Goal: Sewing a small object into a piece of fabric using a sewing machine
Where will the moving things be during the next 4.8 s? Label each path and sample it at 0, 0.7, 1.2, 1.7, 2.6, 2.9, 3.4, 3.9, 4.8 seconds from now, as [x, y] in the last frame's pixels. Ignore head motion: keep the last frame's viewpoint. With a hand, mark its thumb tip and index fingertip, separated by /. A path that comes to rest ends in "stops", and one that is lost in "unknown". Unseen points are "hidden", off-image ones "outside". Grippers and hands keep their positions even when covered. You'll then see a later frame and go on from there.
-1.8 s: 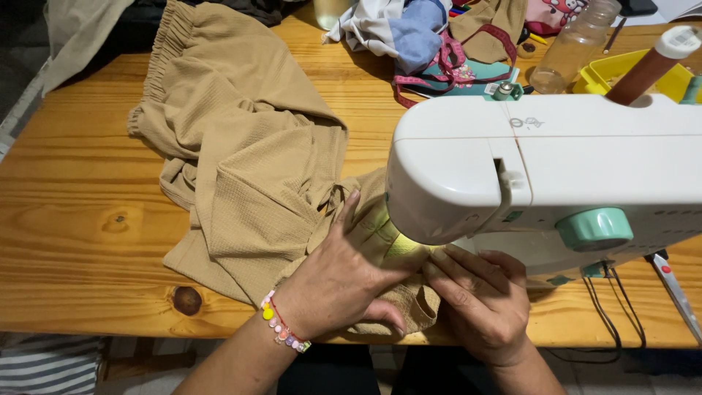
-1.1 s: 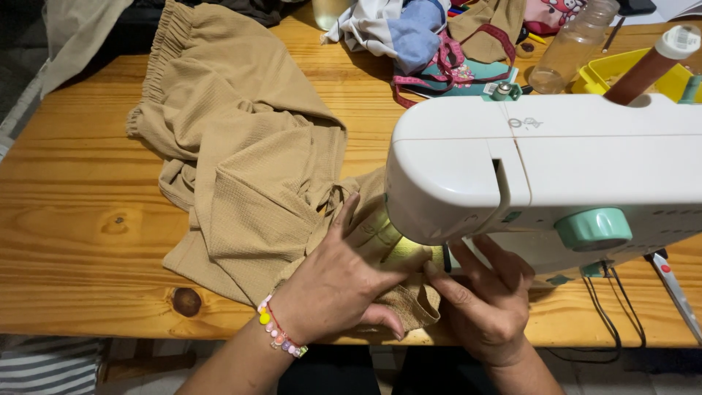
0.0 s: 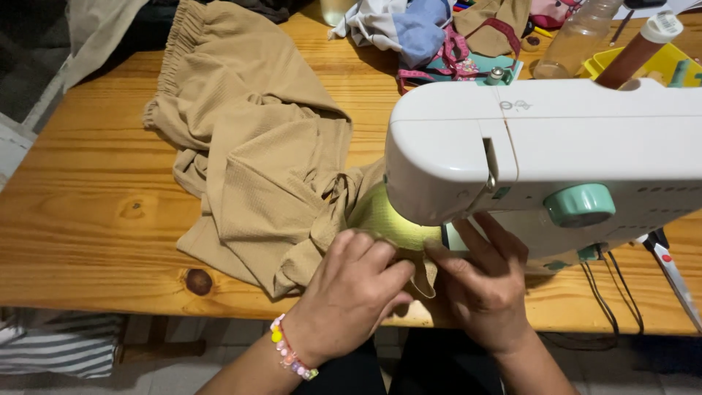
left hand: [410, 299]/[396, 280] [409, 294]/[405, 264] [442, 303]/[433, 306] [434, 302]/[433, 294] [445, 326]/[430, 242] [444, 324]/[433, 234] [438, 318]/[436, 230] [439, 319]/[434, 225] [439, 317]/[417, 243]
right hand: [443, 259]/[432, 248] [451, 257]/[435, 246] [452, 258]/[434, 250] [450, 288]/[433, 267] [434, 302]/[432, 263] [432, 293]/[432, 261] [431, 288]/[436, 263] [431, 281]/[433, 258] [434, 273]/[434, 258]

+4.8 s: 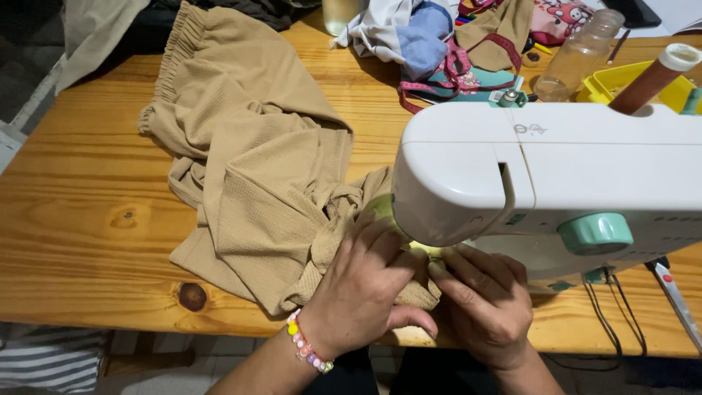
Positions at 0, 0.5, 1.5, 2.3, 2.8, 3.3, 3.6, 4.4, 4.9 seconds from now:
left hand: [443, 337]/[420, 259] [423, 326]/[432, 256] [428, 326]/[423, 265] [428, 315]/[426, 272] [429, 316]/[402, 278] [426, 311]/[410, 274] [426, 310]/[400, 281] [430, 322]/[401, 277] [428, 317]/[413, 265]

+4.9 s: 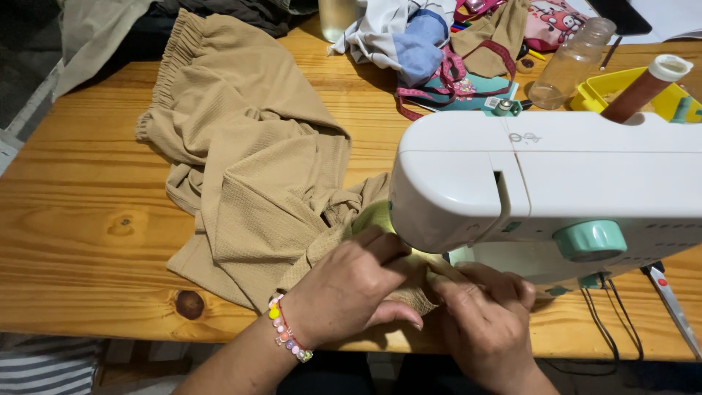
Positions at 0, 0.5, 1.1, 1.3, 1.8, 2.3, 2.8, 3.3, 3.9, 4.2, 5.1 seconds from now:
left hand: [427, 325]/[412, 272] [411, 309]/[403, 243] [406, 299]/[410, 215] [409, 303]/[414, 214] [411, 303]/[396, 195] [424, 335]/[411, 269] [425, 339]/[397, 279] [431, 333]/[407, 275] [429, 327]/[413, 265] [430, 327]/[411, 270] [424, 321]/[390, 284]
right hand: [440, 292]/[434, 283] [447, 296]/[429, 279] [438, 299]/[427, 278] [434, 295]/[426, 276] [435, 300]/[428, 274] [437, 304]/[436, 283] [466, 305]/[451, 256] [487, 237]/[475, 215] [486, 228]/[480, 205] [491, 224]/[489, 202] [471, 292]/[435, 251]

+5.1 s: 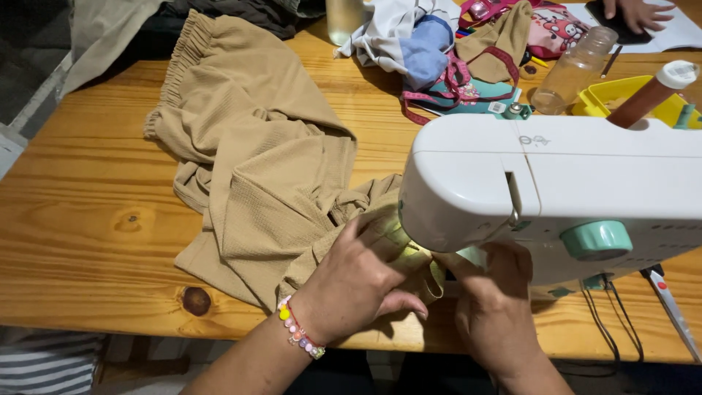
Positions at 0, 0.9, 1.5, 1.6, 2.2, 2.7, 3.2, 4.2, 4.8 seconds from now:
tan trousers with elastic waistband: [282, 184] [281, 185] [286, 184] [286, 185] [285, 185] [287, 185] [294, 186] stops
left hand: [430, 318]/[395, 282] [426, 312]/[397, 279] [427, 316]/[389, 276] [427, 318]/[383, 281] [421, 315]/[394, 258] [426, 327]/[421, 263] [431, 300]/[415, 299] [445, 314]/[433, 295] [469, 356]/[436, 291]
right hand: [474, 291]/[439, 251] [483, 272]/[470, 254] [427, 304]/[442, 280] [444, 290]/[448, 273] [440, 292]/[447, 271] [437, 290]/[448, 270] [457, 286]/[456, 262] [446, 294]/[438, 261] [455, 317]/[440, 287]

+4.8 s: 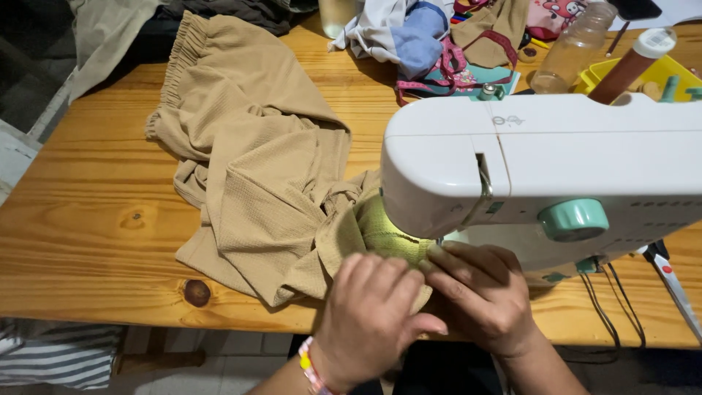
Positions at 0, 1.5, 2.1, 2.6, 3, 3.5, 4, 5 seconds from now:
left hand: [443, 334]/[419, 274] [420, 309]/[396, 265] [425, 320]/[393, 273] [420, 322]/[390, 277] [418, 325]/[396, 265] [417, 320]/[382, 278] [416, 323]/[385, 274] [421, 320]/[392, 254]
right hand: [438, 299]/[426, 271] [442, 277]/[425, 262] [436, 274]/[425, 259] [435, 267]/[422, 257] [435, 269]/[423, 257] [434, 267]/[423, 258] [435, 269]/[422, 257] [433, 270]/[428, 252]

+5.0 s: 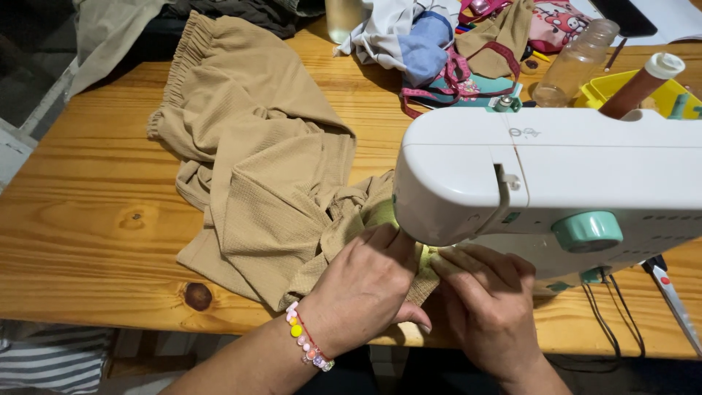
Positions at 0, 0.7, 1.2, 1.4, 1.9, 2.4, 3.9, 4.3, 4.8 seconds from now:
tan trousers with elastic waistband: [282, 181] [283, 182] [285, 183] [286, 184] [289, 189] [291, 191] [293, 190] [296, 190] [289, 186]
left hand: [428, 330]/[400, 264] [430, 329]/[405, 251] [441, 330]/[391, 267] [420, 326]/[400, 269] [413, 347]/[408, 347] [408, 336]/[402, 299] [456, 339]/[427, 340] [442, 338]/[422, 327] outside/[435, 320]
right hand: [442, 280]/[437, 263] [444, 277]/[439, 255] [448, 281]/[443, 255] [446, 283]/[447, 253] [443, 290]/[433, 259] [434, 281]/[421, 257] [448, 283]/[450, 255] [456, 270]/[445, 258] [451, 322]/[434, 293]

